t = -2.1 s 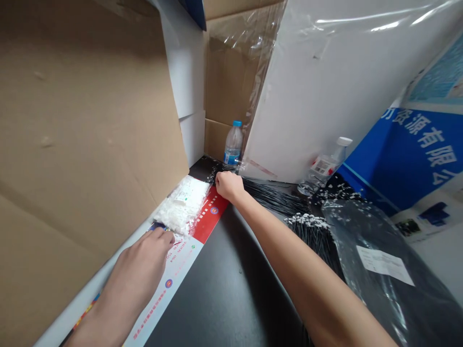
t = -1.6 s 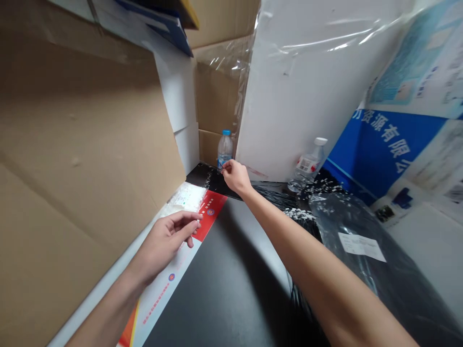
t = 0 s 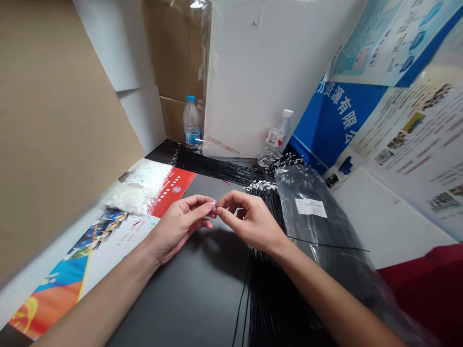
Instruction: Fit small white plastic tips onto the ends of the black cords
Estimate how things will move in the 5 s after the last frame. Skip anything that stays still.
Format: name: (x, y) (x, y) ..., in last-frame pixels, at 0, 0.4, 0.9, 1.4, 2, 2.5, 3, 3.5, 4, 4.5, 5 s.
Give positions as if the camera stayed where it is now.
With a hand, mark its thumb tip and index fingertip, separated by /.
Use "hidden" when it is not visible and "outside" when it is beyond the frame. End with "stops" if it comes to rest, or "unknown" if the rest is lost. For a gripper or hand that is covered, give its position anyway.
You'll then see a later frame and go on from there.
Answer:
thin black cord: (294, 239) (286, 232) (285, 228) (286, 228) (285, 225) (282, 227) (286, 226) (231, 213) (240, 253) hidden hidden
left hand: (218, 204)/(218, 205) (217, 206)/(216, 205) (215, 205)/(214, 205) (216, 207)/(215, 206) (218, 207)/(216, 208) (217, 208)/(217, 208) (219, 208)/(216, 208) (214, 201)/(215, 205) (200, 205)/(200, 193) (116, 221)/(131, 220) (129, 215)/(134, 224)
right hand: (217, 209)/(216, 211) (217, 209)/(216, 212) (219, 209)/(216, 213) (218, 211)/(215, 215) (219, 213)/(223, 219) (215, 212)/(220, 220) (215, 212)/(216, 219) (223, 218)/(223, 211) (230, 217)/(227, 218) (222, 191)/(228, 193) (179, 162)/(180, 164)

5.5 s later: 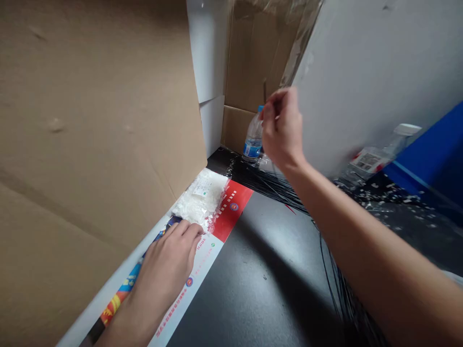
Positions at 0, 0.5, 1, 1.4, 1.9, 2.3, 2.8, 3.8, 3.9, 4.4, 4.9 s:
thin black cord: (276, 173) (303, 211) (349, 274) (352, 286) (347, 280) (340, 285) (322, 258) (306, 262) (307, 263) (315, 274) (312, 273)
small white plastic tip: hidden hidden hidden (334, 280) (343, 280) (330, 278) (315, 265) (304, 262) (304, 264) (308, 270) (305, 268)
left hand: (197, 237)/(202, 239) (201, 239)/(203, 243) (233, 278)/(238, 272) (350, 296)/(327, 272) (361, 294)/(339, 275) (351, 293)/(328, 275) (324, 269)/(311, 259) (312, 264)/(304, 254) (314, 267)/(306, 256) (318, 273)/(310, 264) (312, 273)/(307, 258)
right hand: (270, 104)/(260, 103) (376, 180)/(350, 188) (366, 288)/(322, 268) (353, 297)/(337, 303) (354, 281)/(346, 311) (347, 277)/(353, 310) (330, 253)/(327, 278) (306, 264)/(299, 269) (308, 268)/(301, 272) (310, 278)/(309, 282) (310, 279)/(310, 286)

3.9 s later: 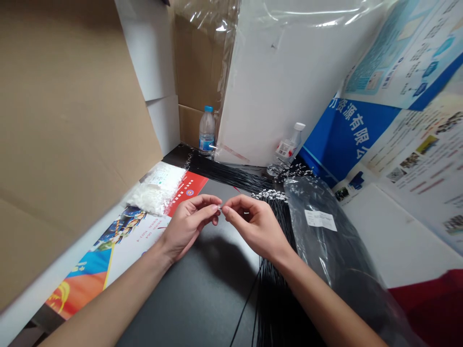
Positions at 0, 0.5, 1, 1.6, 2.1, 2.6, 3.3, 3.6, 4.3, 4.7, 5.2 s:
thin black cord: (223, 207) (224, 211) (224, 211) (226, 214) (226, 214) (226, 216) (240, 219) (240, 218) (241, 216) (237, 216) (241, 216)
left hand: (222, 206)/(222, 204) (223, 208)/(223, 207) (222, 210)/(223, 205) (227, 209)/(222, 206) (228, 211)/(223, 206) (230, 214)/(223, 211) (228, 213)/(222, 209) (225, 209)/(221, 204) stops
right hand: (221, 209)/(221, 215) (219, 212)/(223, 218) (221, 214)/(223, 220) (228, 216)/(227, 221) (229, 217)/(227, 221) (227, 219)/(228, 226) (227, 216)/(226, 223) (226, 213)/(224, 220) (225, 212)/(224, 217) (222, 213)/(220, 217) (226, 214)/(225, 219)

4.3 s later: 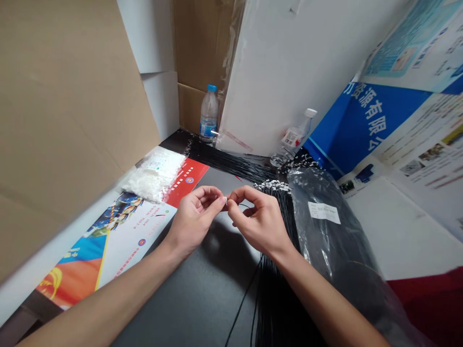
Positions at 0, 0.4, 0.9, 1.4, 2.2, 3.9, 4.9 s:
left hand: (229, 197)/(222, 195) (226, 197)/(220, 196) (229, 197)/(219, 195) (230, 198)/(225, 193) (231, 201)/(229, 208) (281, 187)/(282, 179) (311, 261)/(285, 222)
right hand: (229, 202)/(228, 207) (226, 202)/(223, 207) (230, 203)/(229, 209) (233, 202)/(231, 206) (231, 206)/(230, 209) (406, 309)/(400, 310) (284, 189)/(284, 197)

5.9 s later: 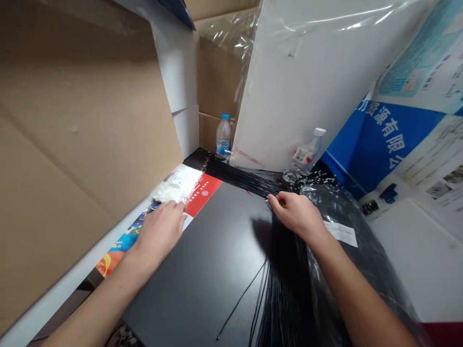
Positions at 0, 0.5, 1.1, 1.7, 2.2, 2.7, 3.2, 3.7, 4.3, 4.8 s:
thin black cord: hidden hidden hidden (234, 159) (222, 90) (264, 187) (268, 204) (251, 188) (317, 235) (317, 232)
left hand: (186, 215)/(185, 217) (173, 206)/(173, 209) (170, 204)/(172, 212) (177, 203)/(186, 202) (208, 165)/(210, 161) (251, 183)/(250, 183) (248, 192)/(248, 192) (234, 187)/(229, 181) (239, 190)/(237, 190) (243, 194)/(242, 193)
right hand: (270, 197)/(275, 209) (216, 175)/(217, 174) (216, 173)/(216, 175) (213, 146)/(210, 145) (240, 99)/(234, 102) (274, 195)/(271, 196) (252, 199)/(252, 203) (254, 195)/(253, 194) (249, 199)/(247, 203) (245, 200)/(244, 205)

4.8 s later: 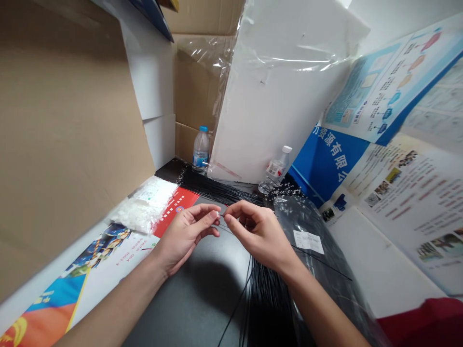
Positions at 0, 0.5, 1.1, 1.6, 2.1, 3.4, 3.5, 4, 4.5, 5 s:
thin black cord: (297, 249) (289, 252) (293, 266) (302, 262) (305, 260) (305, 258) (305, 258) (305, 258) (305, 259) (300, 262)
small white plastic tip: (218, 214) (219, 214) (220, 214) (218, 213) (224, 220) (226, 223) stops
left hand: (223, 211)/(221, 210) (222, 211)/(221, 211) (224, 214)/(222, 211) (222, 213)/(218, 208) (227, 219)/(226, 215) (230, 224)/(228, 219) (230, 224)/(228, 219) (229, 223)/(228, 218) (231, 225)/(231, 222) (230, 225)/(230, 224)
right hand: (225, 217)/(223, 223) (223, 216)/(220, 221) (224, 213)/(223, 218) (230, 216)/(229, 220) (231, 223)/(227, 229) (229, 224)/(230, 231) (230, 225)/(230, 231) (232, 224)/(230, 230) (232, 228)/(234, 235) (229, 227)/(228, 235)

